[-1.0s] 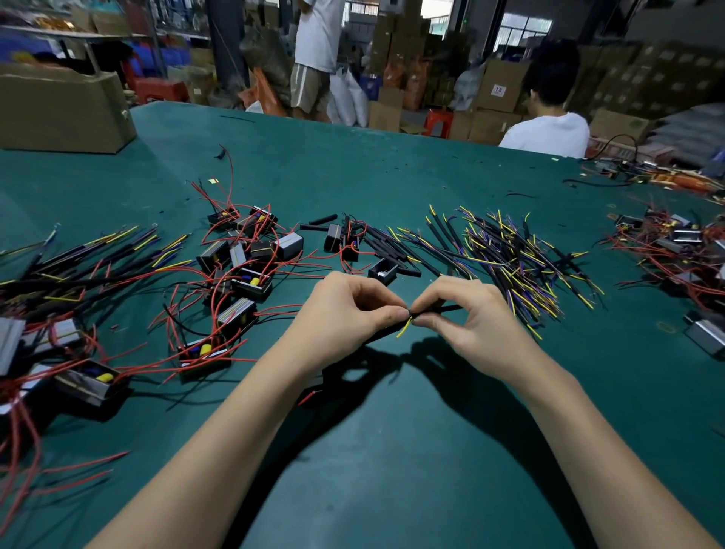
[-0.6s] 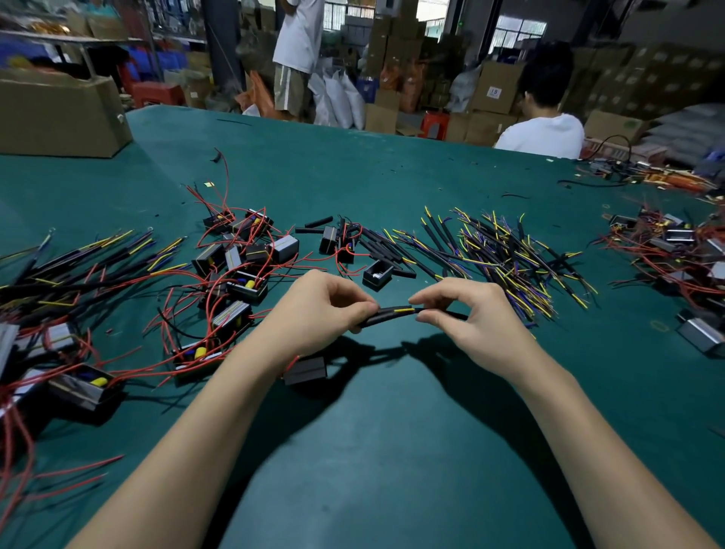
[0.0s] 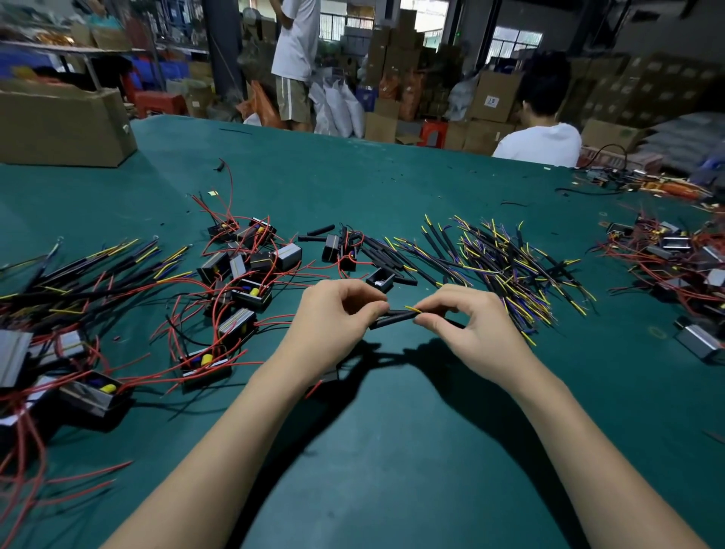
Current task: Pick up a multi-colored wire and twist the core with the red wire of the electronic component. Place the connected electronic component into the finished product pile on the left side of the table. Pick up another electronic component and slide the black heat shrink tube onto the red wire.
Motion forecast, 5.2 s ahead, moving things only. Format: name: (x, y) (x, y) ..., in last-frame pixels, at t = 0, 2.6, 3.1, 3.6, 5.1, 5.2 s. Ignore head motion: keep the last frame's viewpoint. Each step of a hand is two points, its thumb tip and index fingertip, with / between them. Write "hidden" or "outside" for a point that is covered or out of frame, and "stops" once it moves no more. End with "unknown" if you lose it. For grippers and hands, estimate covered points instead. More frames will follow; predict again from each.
silver and black component with red wires: (326, 375) (53, 343) stops
silver and black component with red wires: (236, 325) (236, 325) (236, 325) (317, 252) (363, 334) (368, 329)
black component with yellow capacitor: (205, 368) (205, 368) (201, 365) (241, 301) (251, 301) (251, 301)
right hand: (416, 317)/(413, 317) (282, 248)/(281, 257) (240, 281)/(240, 283) (313, 232)/(315, 235) (367, 272)/(353, 287) (385, 265)/(373, 277)

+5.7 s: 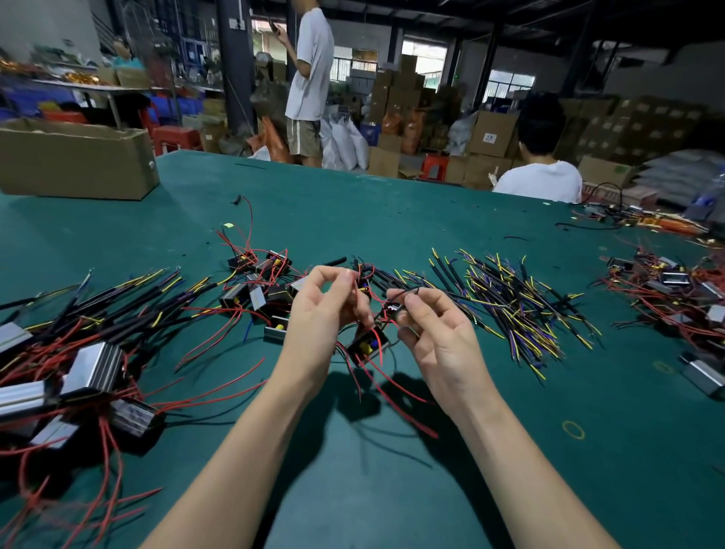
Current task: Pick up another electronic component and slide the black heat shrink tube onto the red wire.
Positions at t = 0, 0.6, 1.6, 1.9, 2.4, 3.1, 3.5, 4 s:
left hand: (347, 272)/(352, 281) (370, 293)/(373, 306) (391, 312)/(393, 326) (397, 325)/(397, 330) (386, 318)/(388, 328) (376, 318)/(375, 328) (368, 314)/(370, 320) (363, 312)/(366, 318)
right hand: (407, 300)/(414, 297) (381, 320)/(382, 314) (397, 317)/(397, 315) (404, 315)/(404, 322) (410, 311)/(401, 309) (394, 325)/(393, 343) (389, 320)/(389, 333) (385, 337)/(388, 344)

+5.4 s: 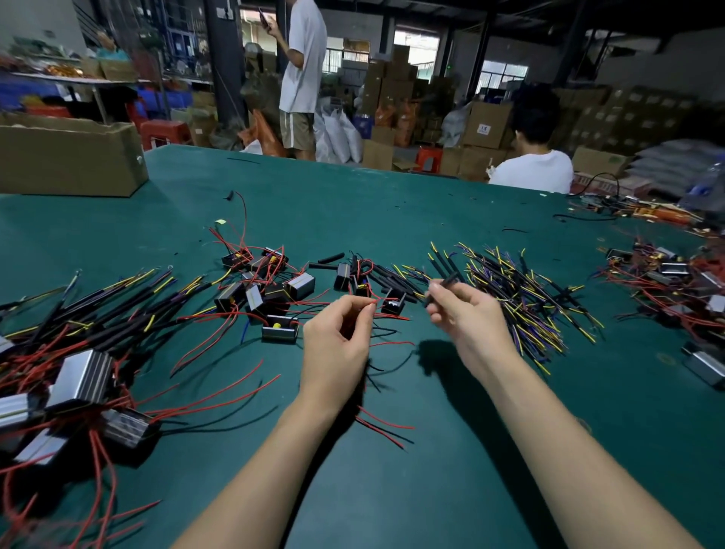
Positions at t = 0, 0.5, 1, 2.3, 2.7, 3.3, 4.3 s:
black heat shrink tube: (443, 284) (437, 309) (435, 311) (435, 316) stops
left hand: (370, 305)/(378, 308) (391, 316)/(398, 309) (391, 317)/(399, 307) (390, 315)/(399, 302) (390, 314)/(399, 301) (391, 315)/(399, 304) (416, 342)/(414, 317)
right hand: (429, 289)/(428, 288) (429, 300)/(433, 311) (426, 302)/(436, 311) (423, 303)/(431, 316) (424, 304)/(431, 317) (423, 305)/(424, 316) (413, 313)/(418, 318)

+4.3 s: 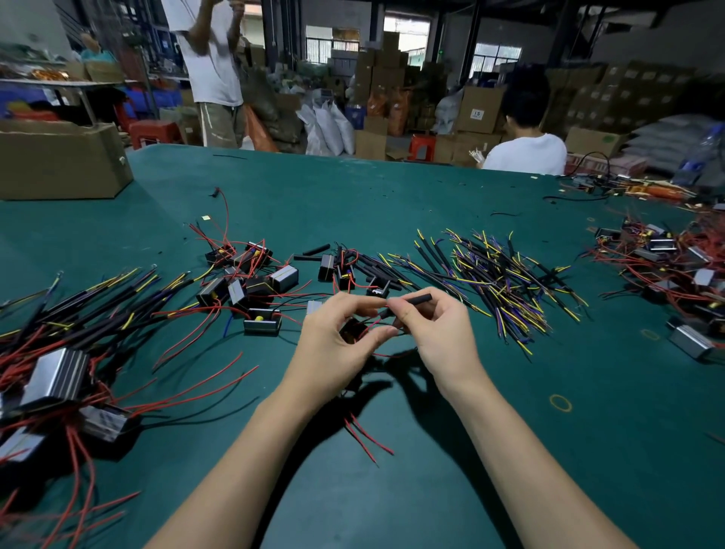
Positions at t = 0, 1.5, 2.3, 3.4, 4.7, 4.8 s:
silver and black component with red wires: (352, 331) (366, 356) hidden hidden hidden hidden
black heat shrink tube: (408, 302) (392, 315) (375, 322) (373, 322) (364, 321) (363, 321)
left hand: (394, 328)/(391, 303) (386, 337)/(380, 331) (374, 325)/(366, 331) (381, 321)/(374, 325) (368, 324)/(383, 313) (367, 321)/(378, 320)
right hand: (391, 300)/(396, 304) (373, 321)/(375, 325) (394, 303)/(392, 319) (386, 305)/(395, 324) (383, 302)/(385, 317) (384, 300)/(387, 317)

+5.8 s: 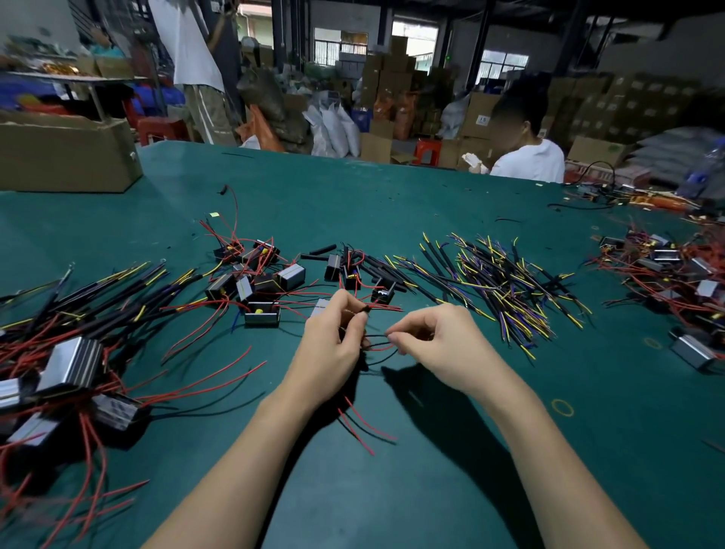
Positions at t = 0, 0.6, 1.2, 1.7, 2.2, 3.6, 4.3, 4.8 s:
black heat shrink tube: hidden hidden (395, 280) (428, 308) (413, 313) (403, 314) (409, 309) (380, 322)
left hand: (363, 313)/(365, 320) (353, 304)/(359, 310) (353, 302)/(356, 307) (355, 300)/(357, 306) (356, 303)/(356, 308) (358, 303)/(359, 311) (368, 308)/(368, 318) (357, 304)/(359, 311)
right hand: (390, 333)/(383, 338) (405, 254)/(399, 268) (398, 280)/(390, 282) (420, 305)/(420, 306) (408, 308)/(405, 307) (397, 311)/(395, 309) (387, 307)/(386, 310) (355, 331)/(353, 332)

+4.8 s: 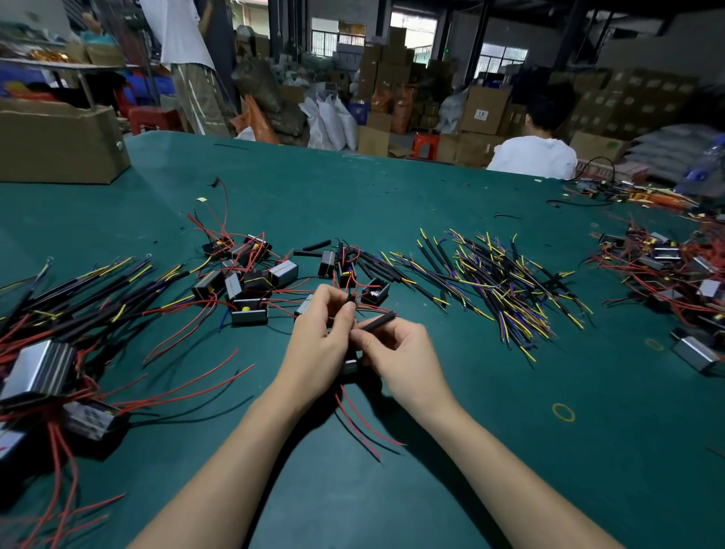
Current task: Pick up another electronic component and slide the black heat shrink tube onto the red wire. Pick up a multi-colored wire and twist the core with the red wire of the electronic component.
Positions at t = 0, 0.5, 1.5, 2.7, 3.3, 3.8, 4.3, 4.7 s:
black heat shrink tube: (375, 323) (386, 327) (376, 325) (359, 321) stops
black-sleeved wire with yellow and purple ends: hidden hidden hidden hidden hidden (529, 296) (457, 355) (434, 339)
left hand: (351, 304)/(353, 311) (384, 324)/(378, 325) (375, 328)/(367, 329) (373, 318)/(382, 321) (374, 319)/(384, 324) (370, 315)/(382, 317) (365, 312)/(379, 312) (368, 313)/(381, 319)
right hand: (348, 332)/(346, 333) (365, 338)/(366, 347) (395, 315)/(395, 323) (492, 279)/(487, 275) (479, 271)/(478, 272) (526, 295)/(526, 299) (467, 355)/(472, 354) (394, 323)/(394, 325)

